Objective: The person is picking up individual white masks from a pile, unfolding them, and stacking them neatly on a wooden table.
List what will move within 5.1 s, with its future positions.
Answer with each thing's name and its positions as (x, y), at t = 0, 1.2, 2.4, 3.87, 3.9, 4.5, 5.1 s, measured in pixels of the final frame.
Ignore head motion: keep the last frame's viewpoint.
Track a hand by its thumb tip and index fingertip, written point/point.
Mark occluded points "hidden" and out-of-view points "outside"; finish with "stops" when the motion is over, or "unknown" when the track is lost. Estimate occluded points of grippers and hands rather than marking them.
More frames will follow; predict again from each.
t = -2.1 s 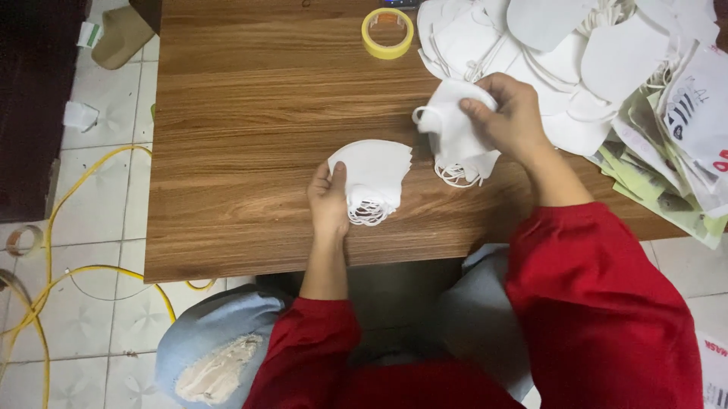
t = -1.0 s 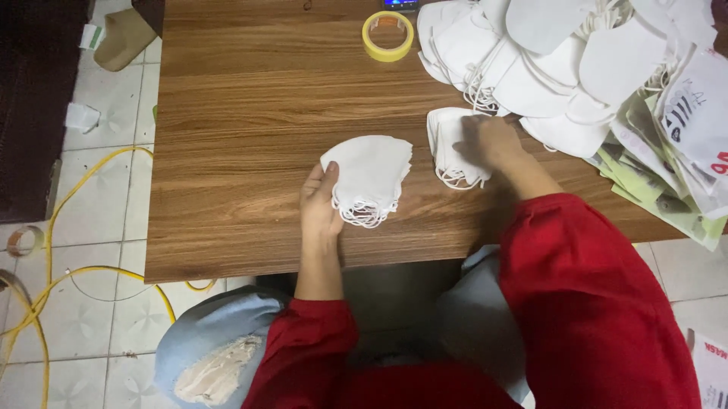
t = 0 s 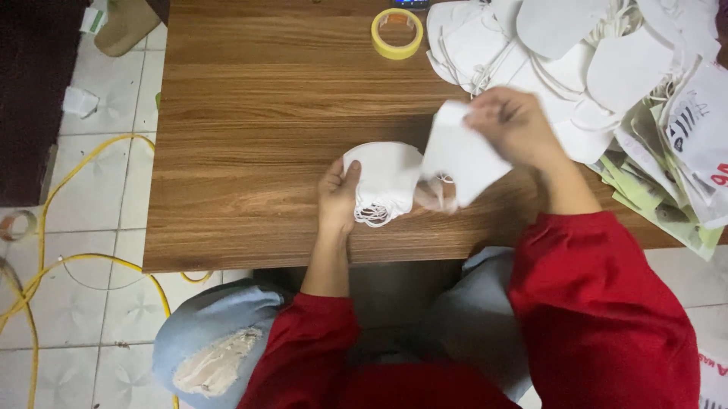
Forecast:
thick stack of white masks: (382, 181) (284, 152) (302, 122) hidden hidden hidden hidden
white folded mask: hidden hidden hidden (467, 123) (467, 121) (382, 166) (383, 162)
left hand: (354, 163)/(355, 153) (305, 161)/(315, 142) (274, 145)/(256, 124) (358, 141)/(360, 140) (358, 142)/(360, 141) (362, 148)/(365, 148) (360, 144)/(362, 149)
right hand: (470, 125)/(470, 110) (388, 205)/(408, 192) (375, 180)/(390, 152) (465, 140)/(474, 125) (467, 137)/(475, 125) (386, 169)/(395, 146) (438, 130)/(456, 93)

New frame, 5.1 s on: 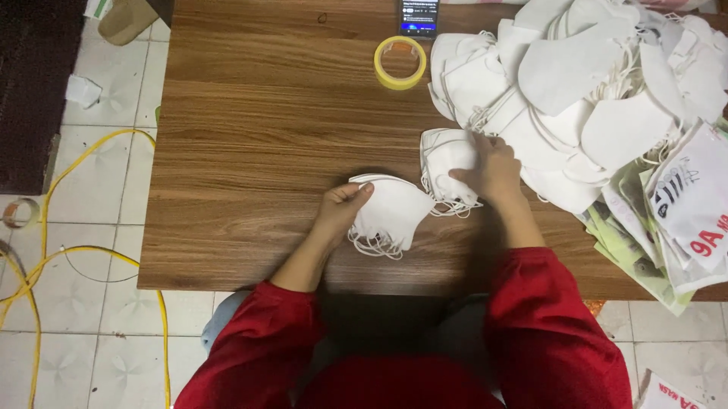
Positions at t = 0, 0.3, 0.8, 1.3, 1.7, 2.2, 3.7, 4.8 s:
stack of white masks: (389, 212) (390, 212) (384, 208) (384, 205) (378, 205) (388, 208) (369, 196) (390, 213)
white folded mask: (453, 162) (453, 162) (462, 167) (474, 147) (414, 196) (399, 201) (421, 179) (394, 209)
left hand: (370, 188)/(372, 191) (369, 189)/(372, 190) (363, 187)/(366, 188) (366, 185)/(369, 185) (363, 183)/(365, 183) (366, 184)/(373, 186) (344, 175)/(348, 174) (374, 195)/(382, 189)
right hand: (452, 173)/(474, 135) (456, 176)/(474, 139) (468, 161)/(481, 154) (489, 138)/(502, 136) (427, 176)/(432, 168) (413, 182)/(416, 177) (433, 175)/(432, 169) (398, 197)/(401, 182)

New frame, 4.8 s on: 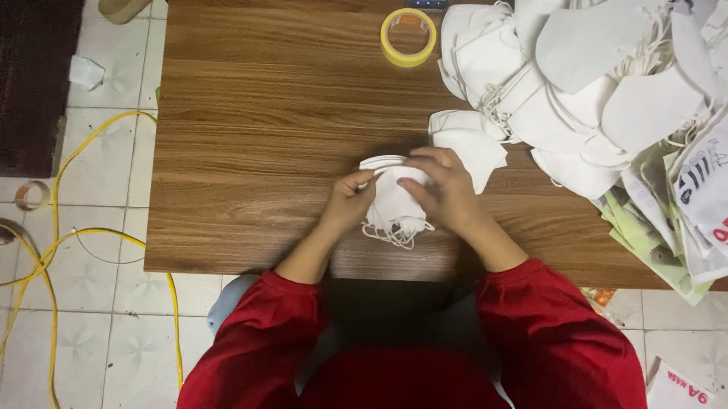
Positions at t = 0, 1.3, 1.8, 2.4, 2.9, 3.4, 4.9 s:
white folded mask: (398, 193) (399, 187) (392, 179) hidden hidden hidden hidden
white folded mask: (470, 145) (470, 145) (462, 157) (408, 187) (405, 189) (394, 180) hidden
white folded mask: hidden hidden hidden (469, 138) (469, 138) (458, 147) (407, 196)
left hand: (377, 178)/(386, 172) (372, 173)/(374, 171) (366, 165)/(371, 165) (369, 167)/(373, 164) (372, 168)/(380, 165) (363, 166)/(368, 160) (381, 176)/(384, 169)
right hand: (402, 181)/(405, 165) (459, 158)/(478, 133) (468, 156)/(476, 141) (413, 183)/(420, 175) (406, 183)/(415, 178) (457, 153)/(469, 127) (411, 182)/(419, 168)

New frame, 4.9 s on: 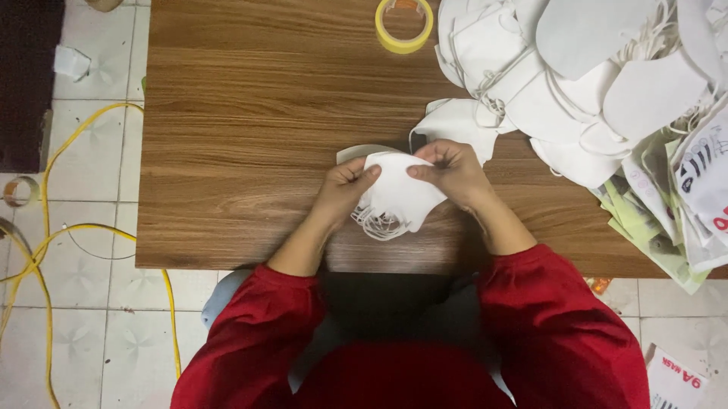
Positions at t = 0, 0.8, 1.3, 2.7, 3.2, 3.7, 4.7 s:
stack of white masks: (387, 193) (379, 181) (385, 190) (382, 181) (375, 181) (385, 188) (387, 184)
white folded mask: (405, 189) (383, 173) hidden hidden hidden hidden hidden
white folded mask: (458, 125) (458, 126) (409, 188) (387, 173) hidden hidden hidden
white folded mask: hidden hidden (453, 134) (453, 134) (439, 154) (401, 185) (394, 177)
left hand: (378, 169)/(381, 161) (353, 162)/(355, 155) (369, 164)/(372, 153) (356, 163)/(358, 153) (359, 162)/(363, 153) (371, 167)/(373, 157) (364, 164)/(366, 155)
right hand: (409, 174)/(417, 160) (474, 123)/(486, 112) (415, 176)/(422, 169) (454, 151)/(467, 122) (454, 142)/(464, 128) (407, 174)/(411, 164) (461, 135)/(470, 127)

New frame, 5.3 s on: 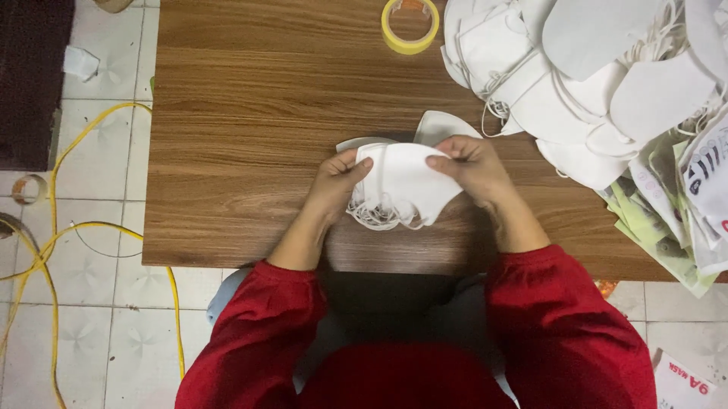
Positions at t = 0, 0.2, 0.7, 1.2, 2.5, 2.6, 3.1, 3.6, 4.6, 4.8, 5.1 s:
white folded mask: (417, 180) (408, 181) (404, 184) (400, 180) hidden hidden hidden hidden hidden hidden hidden
white folded mask: (446, 127) (446, 127) (446, 127) (443, 141) (406, 179) (404, 177) (402, 178) (398, 176) hidden hidden hidden
white folded mask: hidden hidden hidden hidden (442, 133) (442, 133) (442, 133) (449, 136) (409, 184) stops
right hand: (426, 160)/(432, 154) (422, 163)/(428, 158) (417, 159)/(421, 154) (459, 155)/(474, 126) (432, 146)/(435, 150) (455, 131)/(462, 131) (448, 154)/(471, 120) (468, 130)/(476, 122) (416, 165)/(425, 161) (428, 147)/(432, 147) (456, 148)/(473, 120)

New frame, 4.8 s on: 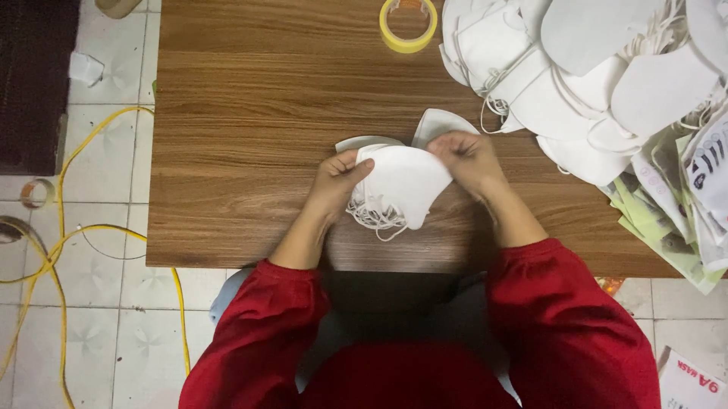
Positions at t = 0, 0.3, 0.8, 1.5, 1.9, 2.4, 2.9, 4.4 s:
white folded mask: (444, 125) (444, 125) (452, 135) (414, 175) (405, 181) (395, 185) (391, 183) (410, 172)
white folded mask: hidden hidden hidden (461, 121) (461, 121) (454, 132) (454, 132) (356, 135)
left hand: (372, 165)/(372, 157) (372, 164)/(372, 156) (369, 163)/(369, 156) (372, 162)/(371, 153) (377, 164)/(375, 155) (366, 172)/(365, 137) (364, 175)/(370, 162) (318, 128)/(329, 124)
right hand: (428, 147)/(432, 147) (457, 148)/(474, 119) (481, 126)/(484, 120) (435, 153)/(438, 154) (423, 163)/(425, 159) (466, 132)/(473, 118) (478, 125)/(485, 116) (542, 116)/(538, 101)

